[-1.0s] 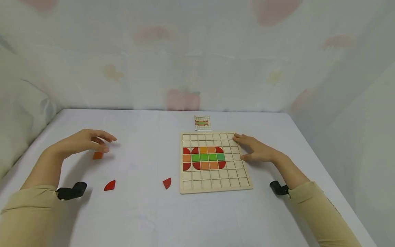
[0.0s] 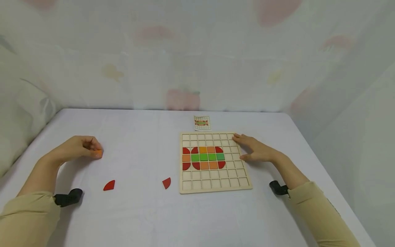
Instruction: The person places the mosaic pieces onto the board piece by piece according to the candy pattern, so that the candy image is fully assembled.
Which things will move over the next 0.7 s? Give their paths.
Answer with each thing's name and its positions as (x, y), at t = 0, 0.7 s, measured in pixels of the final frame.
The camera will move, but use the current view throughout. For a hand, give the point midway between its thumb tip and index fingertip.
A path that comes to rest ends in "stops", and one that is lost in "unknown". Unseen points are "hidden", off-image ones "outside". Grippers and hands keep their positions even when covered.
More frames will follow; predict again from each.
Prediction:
orange square mosaic tile: (98, 154) (148, 145)
left hand: (95, 154) (143, 147)

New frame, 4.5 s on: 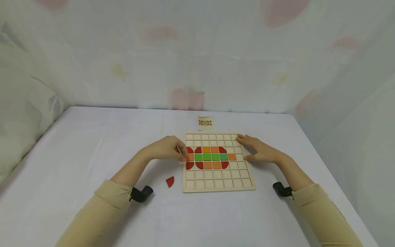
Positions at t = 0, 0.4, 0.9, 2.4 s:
red quarter-circle mosaic tile: (170, 182) (170, 182) (170, 182) (171, 172)
left hand: (182, 161) (167, 177) (167, 180) (166, 172)

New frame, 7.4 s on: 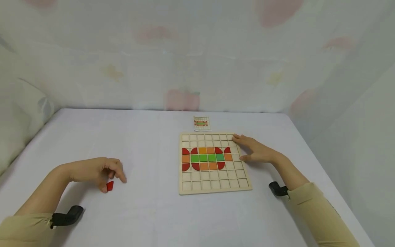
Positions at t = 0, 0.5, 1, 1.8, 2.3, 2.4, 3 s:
red quarter-circle mosaic tile: (109, 186) (111, 184) (112, 182) (115, 178) (119, 177) (122, 175) (134, 170)
left hand: (109, 188) (105, 187) (106, 186) (110, 184) (115, 181) (117, 179) (129, 170)

